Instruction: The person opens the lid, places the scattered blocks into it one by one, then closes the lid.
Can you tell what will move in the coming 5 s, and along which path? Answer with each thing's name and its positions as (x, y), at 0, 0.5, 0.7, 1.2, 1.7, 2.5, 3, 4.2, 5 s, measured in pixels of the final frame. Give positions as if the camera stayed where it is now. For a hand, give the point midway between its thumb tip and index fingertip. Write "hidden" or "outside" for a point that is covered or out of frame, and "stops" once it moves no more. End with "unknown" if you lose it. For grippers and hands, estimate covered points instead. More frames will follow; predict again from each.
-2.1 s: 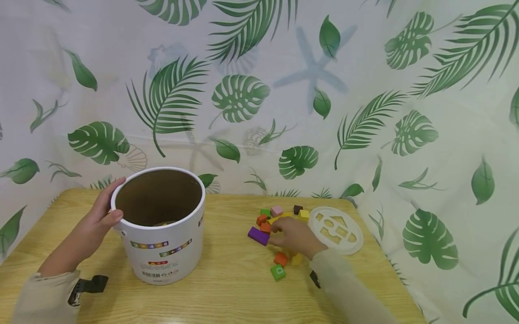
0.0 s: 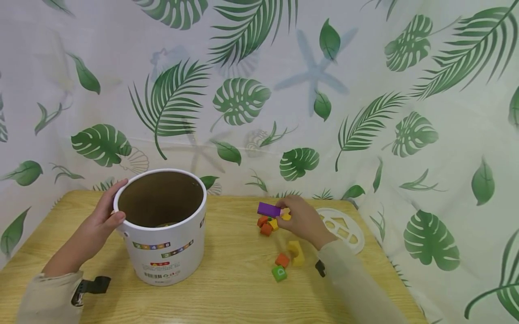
purple rectangular block: (269, 210) (257, 189) (243, 182) (200, 179) (158, 191) (150, 217) hidden hidden hidden
right hand: (283, 211) (273, 190) (261, 185) (224, 181) (188, 190) (177, 200) (177, 199) (278, 204) (302, 235)

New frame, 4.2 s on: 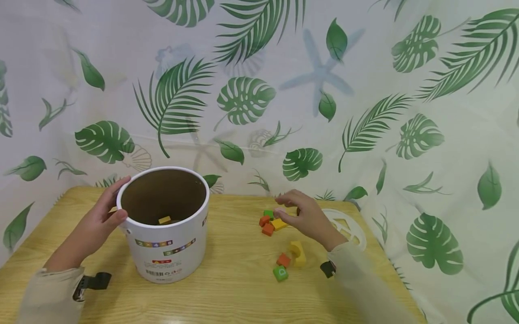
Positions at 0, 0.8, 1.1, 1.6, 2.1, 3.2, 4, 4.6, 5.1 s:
yellow arch block: (298, 254) (298, 254) (300, 254) (300, 253) (301, 239) (239, 190) (184, 186) (162, 200) (149, 222)
right hand: (281, 205) (304, 236) (303, 239) (304, 239) (304, 226) (250, 185) (199, 180) (178, 193) (182, 198)

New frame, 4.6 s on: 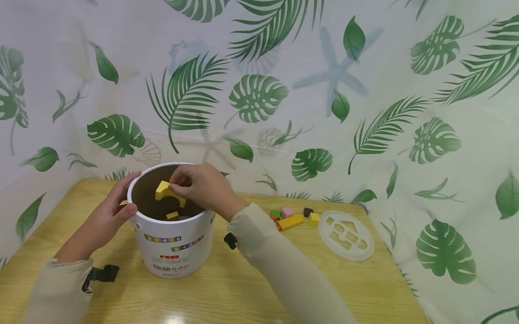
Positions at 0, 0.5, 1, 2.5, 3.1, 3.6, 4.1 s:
yellow arch block: (171, 192) (158, 213) stops
orange cube block: hidden hidden hidden (289, 261) (289, 260) (290, 258) (295, 250)
right hand: (187, 186) (190, 191) (223, 188) (297, 249) (297, 253) (298, 252) (302, 245)

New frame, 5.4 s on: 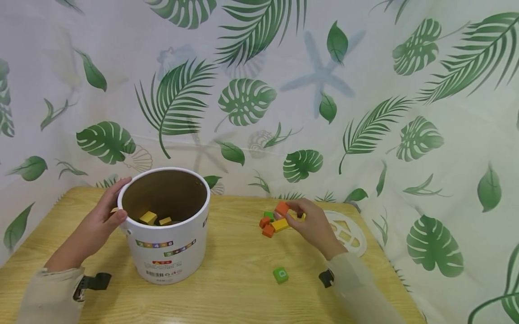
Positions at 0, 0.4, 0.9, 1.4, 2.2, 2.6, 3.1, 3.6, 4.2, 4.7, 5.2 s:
orange cube block: (282, 209) (275, 202) (251, 188) (201, 181) (164, 192) (169, 202) hidden hidden hidden hidden hidden
right hand: (291, 207) (284, 201) (265, 188) (219, 181) (185, 191) (187, 190) (187, 189) (188, 190) (267, 211) (294, 250) (289, 261)

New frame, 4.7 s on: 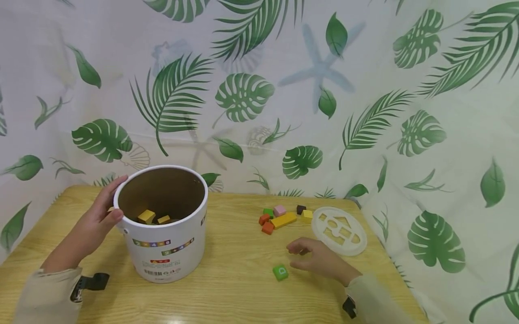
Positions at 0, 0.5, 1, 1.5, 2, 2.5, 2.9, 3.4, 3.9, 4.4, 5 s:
green cube block with white marking: (280, 272) (280, 272) (279, 271) (285, 251) (278, 209) (240, 183) (193, 175) (151, 190) (151, 205) hidden hidden
right hand: (294, 247) (289, 259) (288, 260) (294, 243) (289, 207) (255, 184) (214, 178) (178, 191) (175, 201) (174, 197) (205, 188)

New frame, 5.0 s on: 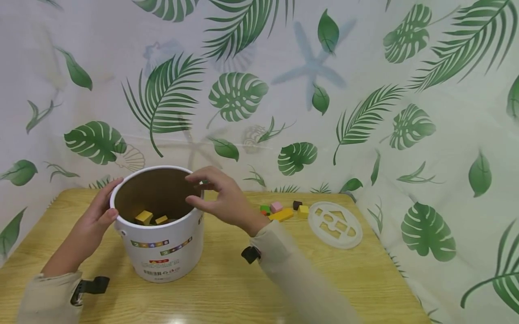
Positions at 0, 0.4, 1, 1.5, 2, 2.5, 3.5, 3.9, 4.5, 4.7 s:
long yellow rectangular block: (281, 214) (281, 214) (281, 214) (280, 215) (283, 218) (281, 220) (281, 209) (278, 205) (271, 201) (269, 200)
right hand: (202, 189) (268, 186) (296, 208) (294, 209) (296, 213) (298, 217) (299, 205) (295, 202) (288, 200) (287, 200)

